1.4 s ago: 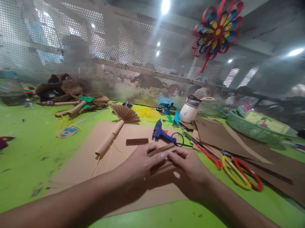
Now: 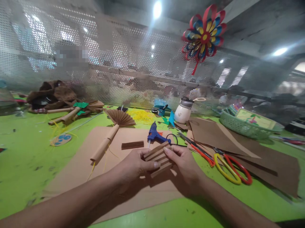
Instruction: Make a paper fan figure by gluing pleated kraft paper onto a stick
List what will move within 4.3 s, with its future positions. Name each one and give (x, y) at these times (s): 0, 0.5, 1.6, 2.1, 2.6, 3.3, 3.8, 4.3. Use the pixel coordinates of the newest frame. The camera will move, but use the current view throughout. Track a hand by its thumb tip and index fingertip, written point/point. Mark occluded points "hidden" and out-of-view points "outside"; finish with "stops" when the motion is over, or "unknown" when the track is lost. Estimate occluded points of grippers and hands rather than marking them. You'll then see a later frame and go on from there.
pleated kraft paper piece (trimmed diagonally): (158, 159) (155, 149) hidden (141, 134) (141, 128) (137, 125) stops
large scissors with red and yellow handles: (218, 157) (218, 157) (217, 157) (223, 164) (236, 178) (155, 158) stops
left hand: (165, 165)/(167, 158) (157, 151)/(159, 145) unknown
right hand: (166, 150)/(162, 155) (185, 130)/(181, 138) (231, 167)/(220, 157) unknown

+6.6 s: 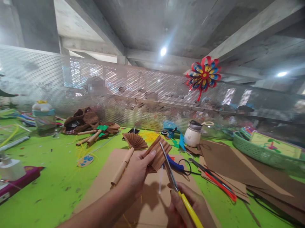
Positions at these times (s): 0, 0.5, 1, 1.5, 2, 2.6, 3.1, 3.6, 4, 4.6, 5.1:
pleated kraft paper piece (trimmed diagonally): (158, 153) (165, 160) (165, 160) (163, 162) (162, 162) (163, 165) (173, 191) (175, 191) (181, 200) (180, 196) (172, 188)
large scissors with red and yellow handles: (178, 191) (180, 188) (180, 190) (181, 193) (184, 191) (187, 190) (220, 180) (221, 183) (221, 188) stops
left hand: (159, 151)/(164, 149) (164, 158)/(171, 158) (164, 159)/(171, 161) (165, 160)/(169, 164) (164, 162)/(169, 164) (165, 164)/(168, 169) (176, 188)/(174, 193) (173, 191)/(177, 177) (159, 164)/(162, 162) (152, 169)/(150, 170) (148, 165)/(148, 169)

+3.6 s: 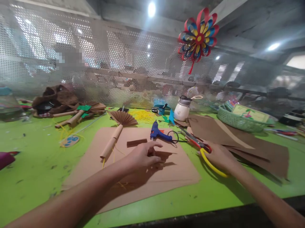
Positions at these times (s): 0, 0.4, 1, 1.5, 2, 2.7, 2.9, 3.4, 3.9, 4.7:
pleated kraft paper piece (trimmed diagonally): (161, 158) (166, 163) (165, 161) (157, 155) (156, 158) stops
pleated kraft paper piece (rectangular): (137, 143) (138, 143) (139, 143) (139, 139) (157, 144) (158, 143) (157, 143) (158, 145) (152, 149) (152, 148)
left hand: (159, 158)/(163, 147) (146, 138)/(149, 136) (140, 143)/(138, 144) (135, 140)/(135, 143) (160, 149)/(162, 147) (158, 141)/(159, 147) (157, 140)/(158, 145) (157, 141)/(156, 148) (153, 136)/(151, 146) (153, 135)/(151, 140)
right hand: (199, 150)/(200, 144) (200, 153)/(196, 144) (174, 153)/(176, 158) (160, 143)/(160, 148) (162, 143)/(160, 146) (162, 146)/(160, 146) (161, 147)/(159, 147) (157, 152)/(154, 150) (154, 156)/(156, 159) (156, 158)/(161, 162)

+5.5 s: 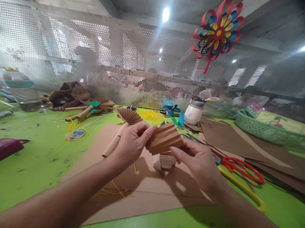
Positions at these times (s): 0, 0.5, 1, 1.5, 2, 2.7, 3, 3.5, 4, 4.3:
pleated kraft paper piece (rectangular): (164, 139) (163, 139) (164, 139) (167, 143) (169, 142) (172, 147) (175, 150) stops
left hand: (156, 126)/(151, 138) (174, 142)/(175, 157) (163, 138)/(160, 154) (170, 143)/(173, 152) (170, 152)/(169, 157) (172, 158)/(174, 158) (173, 159)/(174, 160) (171, 159)/(168, 168) (170, 159)/(168, 167) (169, 160)/(166, 166)
right hand: (171, 148)/(174, 154) (167, 155)/(169, 160) (192, 132)/(191, 136) (174, 140)/(173, 151) (176, 139)/(176, 150) (178, 144)/(184, 156) (193, 148)/(194, 159) (230, 170)/(219, 160) (235, 174)/(214, 149) (228, 172)/(216, 151)

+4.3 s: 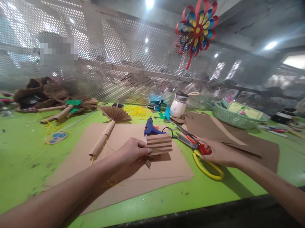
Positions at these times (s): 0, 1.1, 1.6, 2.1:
large scissors with red and yellow handles: (196, 148) hidden hidden (196, 200)

